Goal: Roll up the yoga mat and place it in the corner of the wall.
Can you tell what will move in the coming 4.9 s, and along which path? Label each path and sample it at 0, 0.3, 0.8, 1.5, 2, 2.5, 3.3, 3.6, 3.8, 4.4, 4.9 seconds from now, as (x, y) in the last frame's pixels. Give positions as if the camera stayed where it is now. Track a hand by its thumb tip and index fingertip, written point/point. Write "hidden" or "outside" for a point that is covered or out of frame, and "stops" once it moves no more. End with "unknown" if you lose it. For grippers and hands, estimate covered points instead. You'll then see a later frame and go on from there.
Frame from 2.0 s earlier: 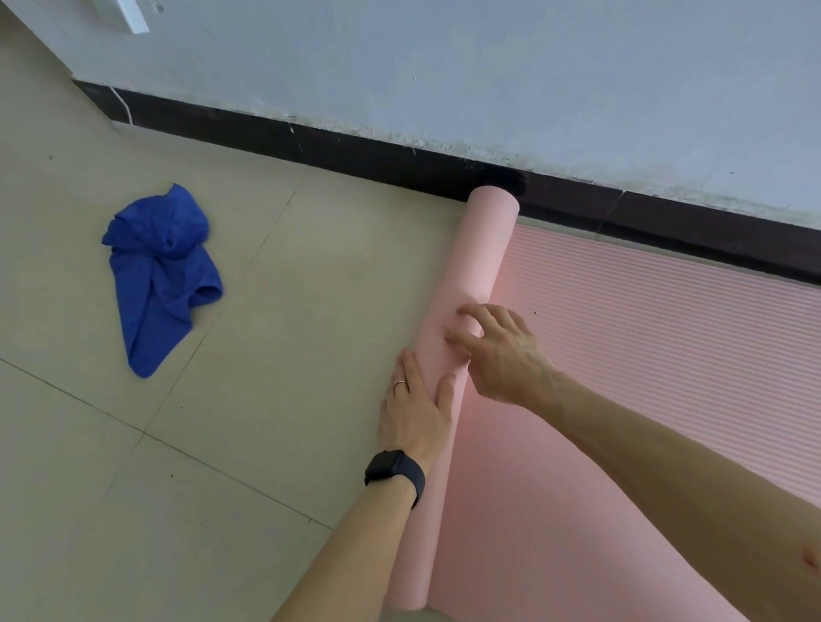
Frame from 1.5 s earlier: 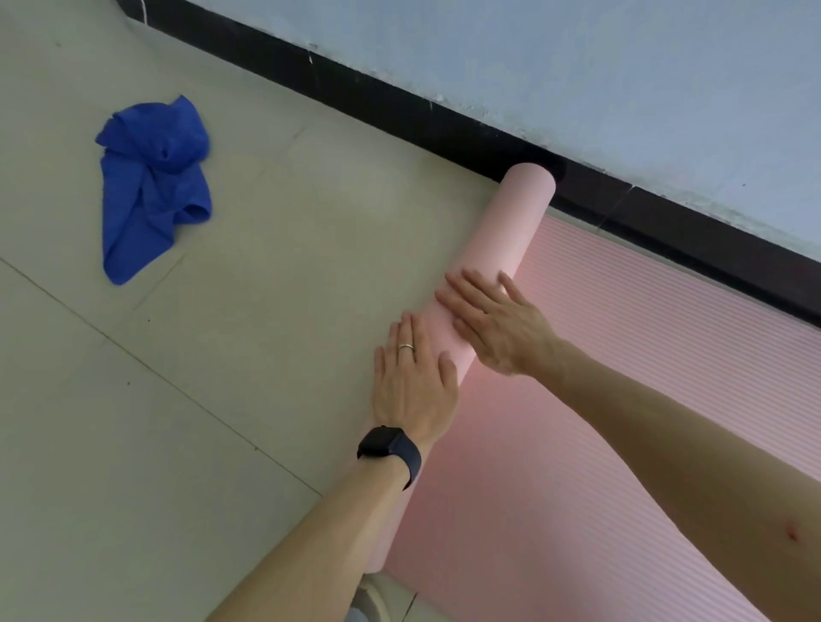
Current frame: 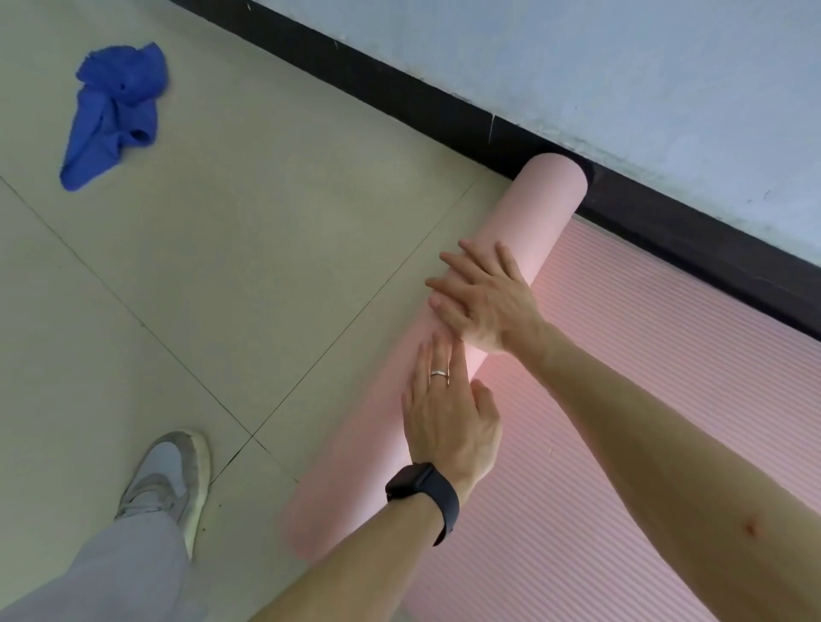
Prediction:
pink yoga mat: (443, 336) (498, 365) (547, 399) (628, 457) (689, 506) outside outside outside outside outside outside
left hand: (470, 378)/(453, 330) (476, 375)/(447, 327) (546, 434)/(510, 376) (625, 507)/(619, 401) (702, 527)/(660, 417) outside outside outside outside outside outside
right hand: (436, 295)/(428, 279) (524, 355)/(512, 313) (546, 313)/(539, 279) (690, 387)/(706, 364) (770, 427)/(766, 378) outside outside outside outside outside outside

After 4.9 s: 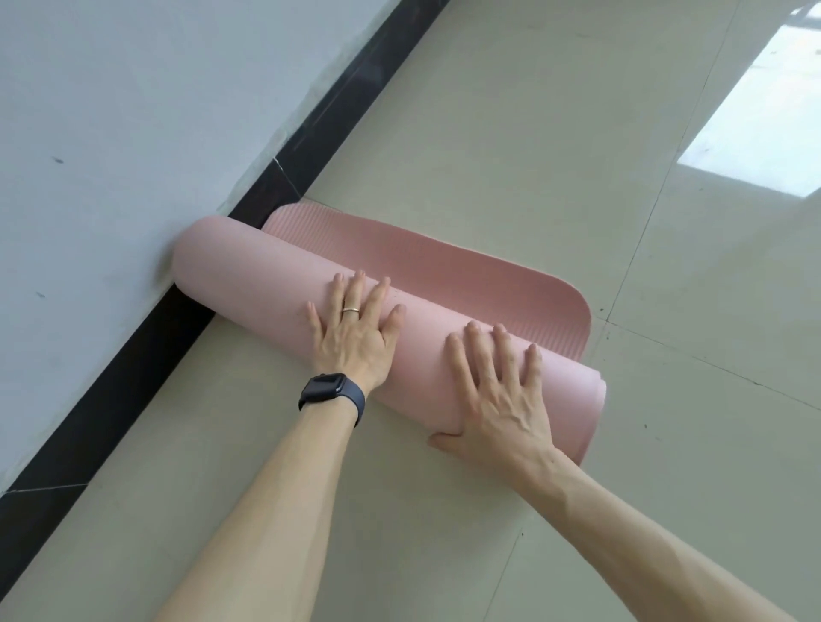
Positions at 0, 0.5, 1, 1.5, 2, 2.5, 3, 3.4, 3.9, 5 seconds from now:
pink yoga mat: (404, 346) (414, 302) (410, 298) (397, 292) (394, 279) (402, 246) hidden hidden hidden outside
left hand: (396, 306)/(383, 276) (420, 316)/(397, 258) (378, 333)/(391, 282) (329, 319)/(368, 216) (334, 299)/(380, 250) (331, 276)/(408, 204) unknown
right hand: (434, 450)/(460, 342) (467, 358)/(481, 275) (462, 356)/(488, 271) (457, 365)/(496, 289) (448, 360)/(502, 311) (495, 377)/(542, 294) unknown

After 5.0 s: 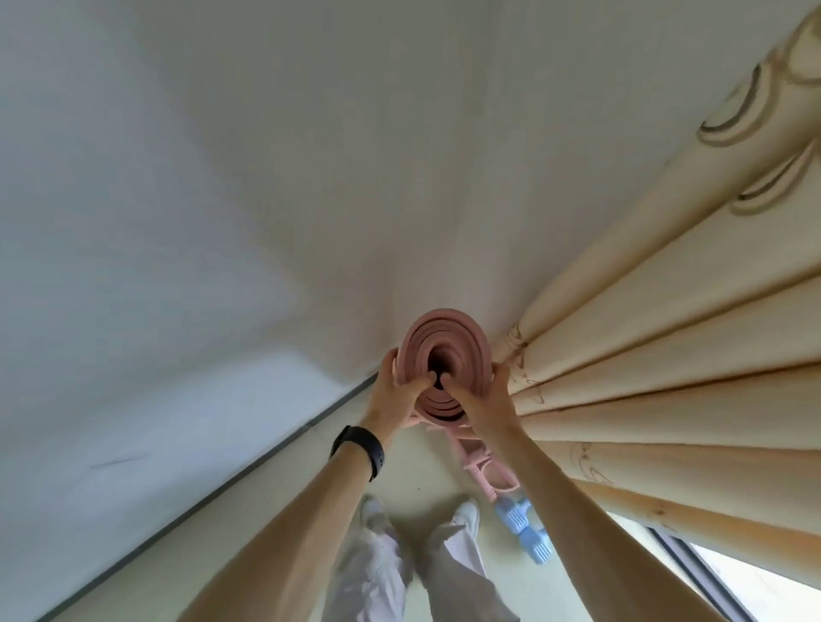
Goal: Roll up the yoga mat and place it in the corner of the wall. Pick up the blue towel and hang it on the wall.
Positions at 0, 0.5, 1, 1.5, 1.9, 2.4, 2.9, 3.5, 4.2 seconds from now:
pink yoga mat: (443, 365) (427, 337) (436, 304) (442, 303) (446, 306) (404, 338) outside hidden hidden
left hand: (436, 377)/(423, 356) (423, 334)/(395, 319) (427, 310)/(411, 298) (437, 314)/(422, 285) (424, 332)/(424, 295) (346, 351)/(319, 293) outside unknown
right hand: (438, 374)/(475, 360) (426, 350)/(446, 338) (439, 324)/(452, 322) (448, 329)/(477, 308) (461, 338)/(477, 308) (404, 321)/(393, 315) outside unknown

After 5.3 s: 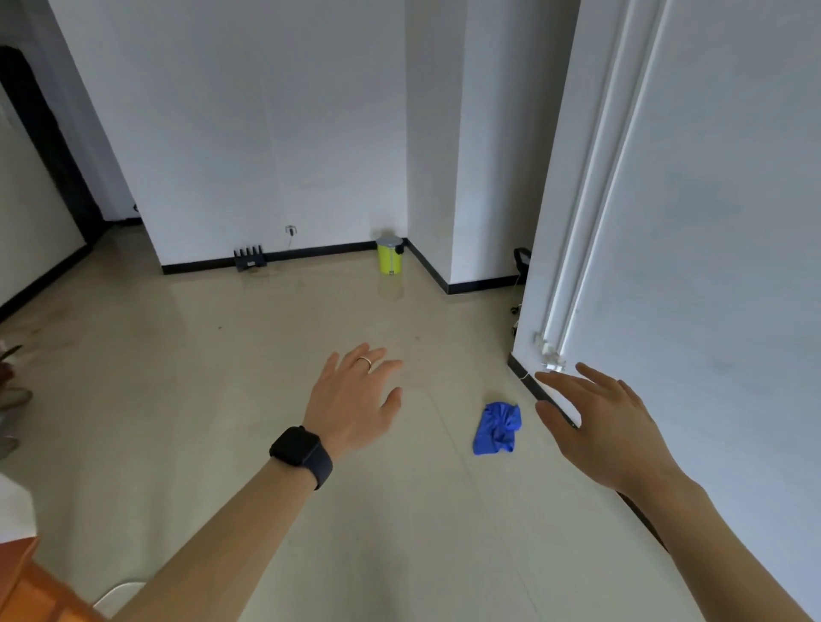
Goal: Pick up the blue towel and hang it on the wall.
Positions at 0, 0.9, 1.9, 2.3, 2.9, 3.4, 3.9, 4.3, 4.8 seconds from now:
blue towel: (498, 428) (498, 428) (498, 428) (498, 428) (496, 400) (520, 335) (552, 318) (530, 316) (494, 360)
left hand: (396, 384)/(401, 355) (407, 317)/(411, 320) (469, 366)/(470, 371) (465, 405)/(475, 406) (476, 394)/(484, 396) (519, 323)/(520, 322) (549, 300)/(553, 303) (545, 296)/(555, 295) (525, 338)/(526, 339)
right hand: (543, 406)/(539, 375) (481, 343)/(487, 340) (487, 387)/(491, 394) (477, 420)/(486, 429) (485, 406)/(488, 407) (531, 326)/(529, 322) (552, 302)/(555, 297) (519, 304)/(524, 302) (505, 345)/(511, 346)

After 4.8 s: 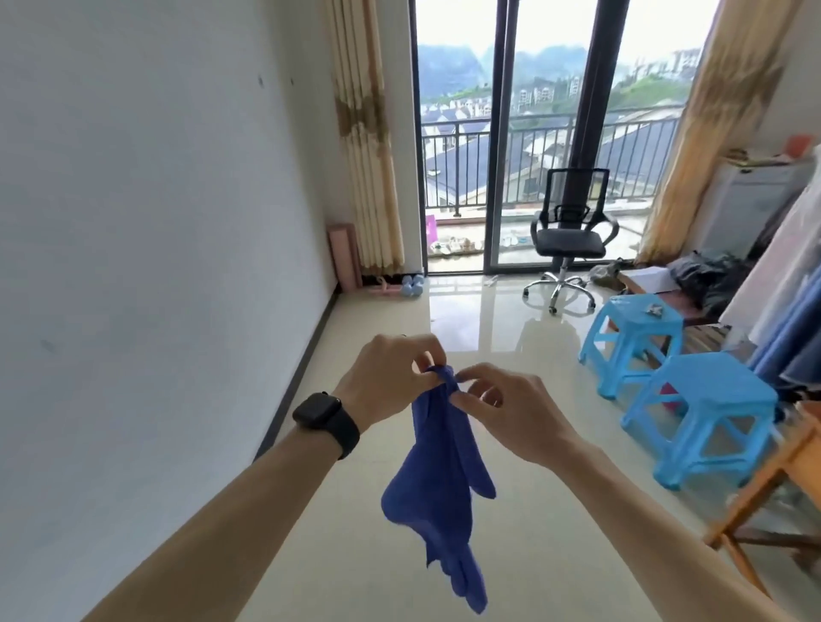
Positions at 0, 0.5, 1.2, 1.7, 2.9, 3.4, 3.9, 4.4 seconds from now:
blue towel: (437, 477) (468, 349) (458, 257) (452, 222) (387, 178) (346, 162) (321, 141) (304, 122)
left hand: (439, 372)/(441, 368) (451, 312)/(450, 307) (461, 232)/(458, 229) (439, 205)/(438, 206) (366, 170)/(365, 173) (319, 167)/(317, 169) (294, 134)/(292, 136) (284, 103)/(283, 105)
right hand: (457, 394)/(452, 386) (485, 269)/(483, 272) (465, 241)/(463, 237) (458, 204)/(455, 206) (378, 165)/(378, 167) (338, 153)/(338, 154) (305, 127)/(305, 128) (285, 100)/(285, 101)

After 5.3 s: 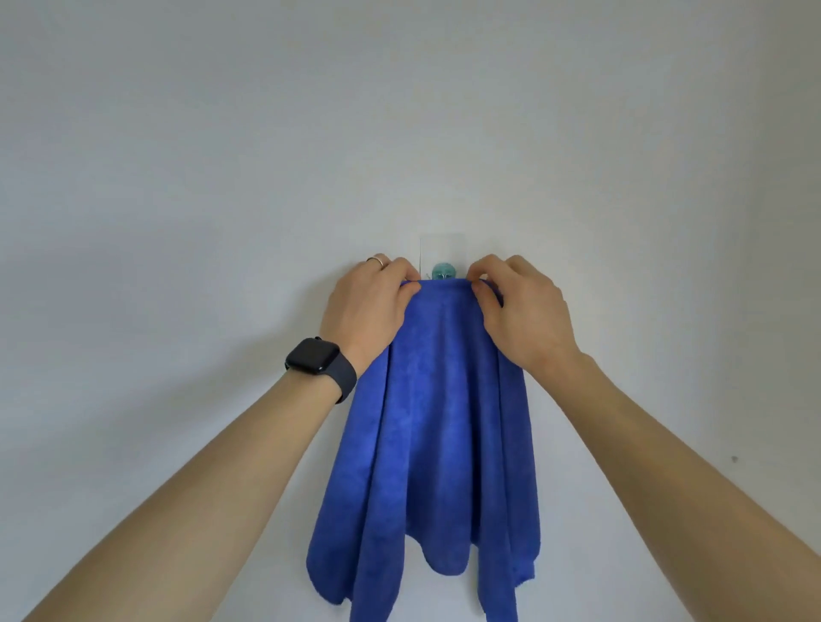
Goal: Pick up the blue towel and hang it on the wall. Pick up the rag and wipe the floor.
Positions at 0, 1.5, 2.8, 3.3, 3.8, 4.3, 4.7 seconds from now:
blue towel: (434, 430) outside hidden hidden hidden hidden hidden
right hand: (483, 279)/(470, 277) outside unknown

